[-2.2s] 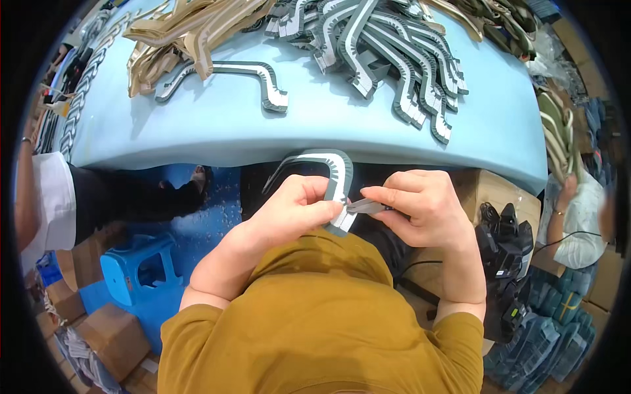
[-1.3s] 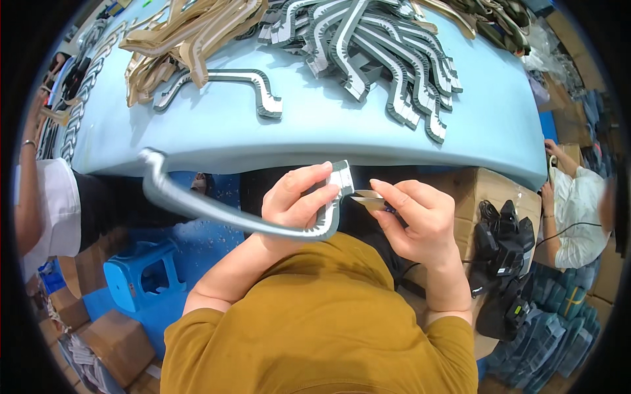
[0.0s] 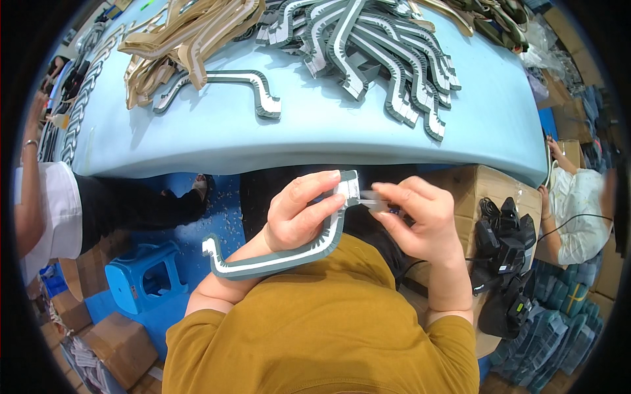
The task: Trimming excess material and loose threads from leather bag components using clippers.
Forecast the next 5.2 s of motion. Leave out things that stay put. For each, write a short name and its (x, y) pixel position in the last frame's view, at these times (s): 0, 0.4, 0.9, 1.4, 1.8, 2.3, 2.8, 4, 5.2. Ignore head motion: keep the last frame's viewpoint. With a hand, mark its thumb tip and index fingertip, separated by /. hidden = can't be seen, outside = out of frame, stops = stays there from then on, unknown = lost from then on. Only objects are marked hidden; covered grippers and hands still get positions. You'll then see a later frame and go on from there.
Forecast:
metal thread clippers: (376, 201) (379, 200) (390, 185) (357, 181) (344, 183) (385, 198) (380, 201) (378, 202) (384, 202)
curved dark green and white leather strip: (276, 262) (278, 263) (283, 208) (295, 170) (311, 175) (345, 196) (339, 219) (332, 200) (326, 237)
left hand: (337, 202)/(341, 192) (340, 212)/(347, 204) (318, 190)/(317, 183) (300, 173)/(322, 165) (308, 178)/(331, 172) (331, 194)/(342, 215) (349, 201)/(355, 187) (342, 206)/(344, 185) (343, 207)/(343, 179)
right hand: (384, 212)/(382, 190) (388, 209)/(382, 186) (387, 199)/(387, 169) (358, 188)/(359, 164) (350, 189)/(349, 166) (351, 203)/(366, 203) (352, 200)/(366, 208) (379, 209)/(378, 192) (364, 207)/(368, 207)

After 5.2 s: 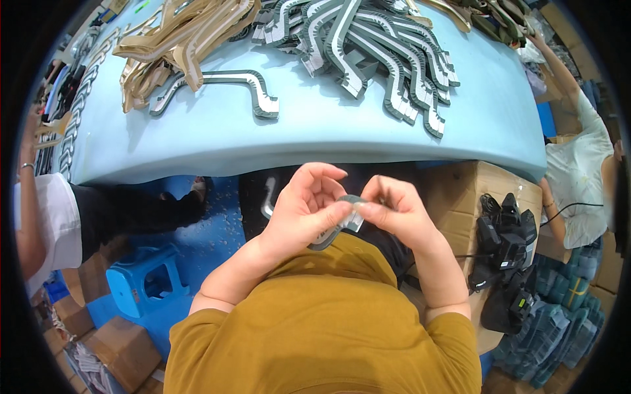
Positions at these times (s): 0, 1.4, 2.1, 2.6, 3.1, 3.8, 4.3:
metal thread clippers: (385, 200) hidden hidden (410, 163) (428, 171) (383, 174) (378, 179)
curved dark green and white leather strip: (222, 77) (222, 77) (280, 94) (316, 143) (288, 200) (284, 216) (282, 223)
left hand: (344, 206)/(343, 177) (241, 31)/(255, 15) (346, 115)/(361, 101) (331, 166)/(348, 128) (341, 161)/(345, 150) (341, 176)/(347, 162) (341, 188)/(349, 176)
right hand: (365, 206)/(369, 205) (393, 154)/(389, 158) (393, 152)/(390, 144) (385, 171)/(385, 169) (425, 153)/(407, 159) (385, 186)/(388, 151) (387, 192)/(386, 165)

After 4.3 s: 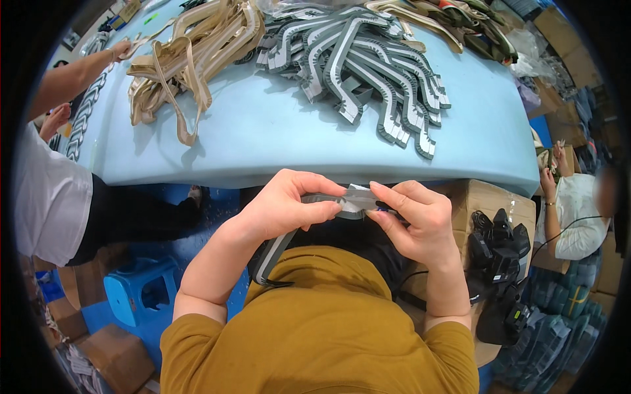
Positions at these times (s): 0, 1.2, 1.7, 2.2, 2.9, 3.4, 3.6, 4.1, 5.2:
metal thread clippers: (371, 201) (387, 174) (392, 178) (424, 180) (382, 194) (371, 217) (369, 219) (369, 211) (379, 198)
curved dark green and white leather strip: (282, 239) (280, 218) (280, 230) (266, 214) (311, 236) (301, 234) (301, 236) (308, 238) (313, 241)
left hand: (337, 209)/(344, 198) (334, 166)/(336, 166) (337, 184)/(338, 185) (309, 160)/(320, 151) (336, 209)/(338, 211) (328, 211)/(328, 216) (330, 215)/(330, 218) (328, 212)/(331, 210) (333, 215)/(336, 214)
right hand: (379, 213)/(377, 188) (382, 187)/(389, 157) (394, 185)/(396, 159) (400, 179)/(391, 181) (363, 208)/(361, 205) (375, 228)/(370, 201) (375, 228)/(369, 206) (370, 222)/(369, 200) (378, 208)/(382, 195)

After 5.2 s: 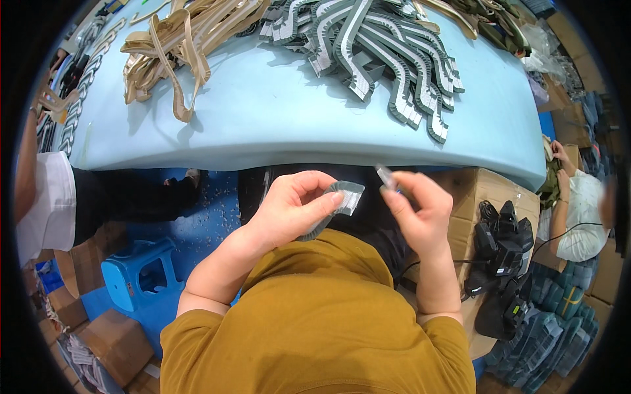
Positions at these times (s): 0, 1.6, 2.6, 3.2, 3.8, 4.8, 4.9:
metal thread clippers: (389, 181) (409, 129) (377, 204) (380, 201) (377, 202) (394, 190) (395, 189)
curved dark green and white leather strip: (317, 225) (367, 138) (344, 111) (344, 113) (320, 93) (318, 81) (319, 82)
left hand: (340, 197)/(343, 195) (339, 216)/(343, 217) (343, 187)/(346, 190) (340, 188)/(345, 194) (345, 161)/(349, 169) (363, 143)/(366, 148) (363, 141)/(366, 145)
right hand: (388, 192)/(392, 177) (390, 128)/(378, 133) (380, 214)/(379, 190) (384, 208)/(383, 188) (379, 212)/(382, 191) (392, 201)/(403, 178) (393, 200)/(403, 178)

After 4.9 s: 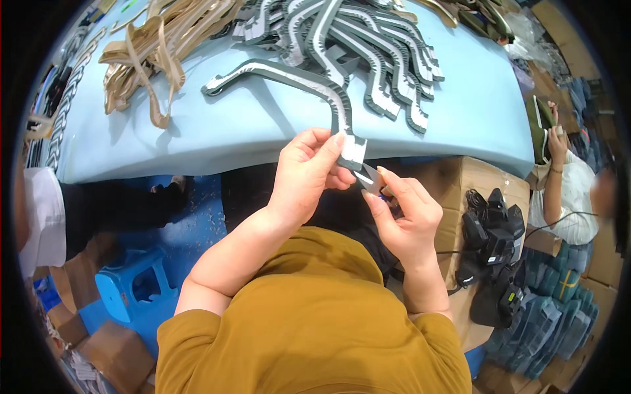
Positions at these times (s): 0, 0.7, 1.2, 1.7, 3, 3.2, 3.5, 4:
metal thread clippers: (375, 182) (388, 175) (417, 177) (366, 205) (367, 202) (386, 192) (400, 200) (383, 202)
curved dark green and white leather strip: (291, 78) (309, 80) (305, 78) (282, 124) (196, 108) (159, 60) (138, 5) hidden
left hand: (338, 135)/(343, 139) (362, 137)/(361, 139) (356, 137)/(358, 140) (341, 170)/(347, 142) (203, 107)/(221, 73) (165, 54)/(191, 26) unknown
right hand: (374, 194)/(383, 170) (388, 185)/(396, 169) (401, 177)/(414, 162) (378, 190)/(373, 172) (350, 208)/(347, 210) (368, 193)/(367, 195) (384, 196)/(384, 200) (364, 198)/(371, 202)

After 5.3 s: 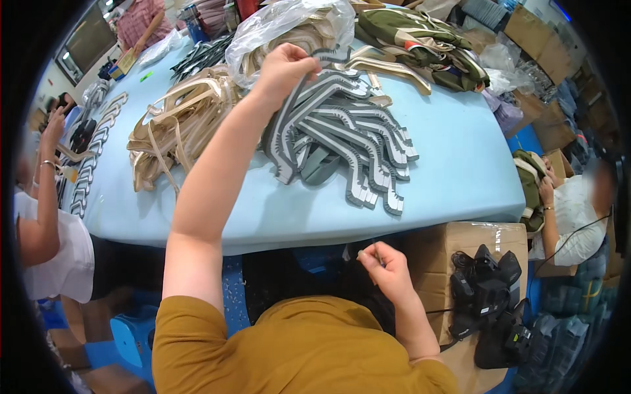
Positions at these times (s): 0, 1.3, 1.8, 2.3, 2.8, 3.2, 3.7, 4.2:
metal thread clippers: (380, 259) (352, 236) (351, 239) (399, 234) (367, 246) (332, 260) (334, 266) (362, 256)
curved dark green and white leather strip: (294, 98) (301, 262) (302, 264) (305, 270) (301, 269) (309, 266) (317, 271) (314, 263)
left hand: (317, 61)/(309, 58) (302, 237)/(321, 235) (307, 244)/(322, 242) (313, 249)/(327, 252) (306, 256)/(315, 257) (311, 269)/(320, 268) (323, 279)/(327, 275) (319, 269)/(324, 264)
right hand: (363, 257)/(364, 262) (347, 243)/(356, 223) (346, 248)/(353, 228) (414, 218)/(390, 209) (371, 252)/(372, 230) (345, 267)/(333, 247) (349, 271)/(340, 256) (361, 263)/(365, 240)

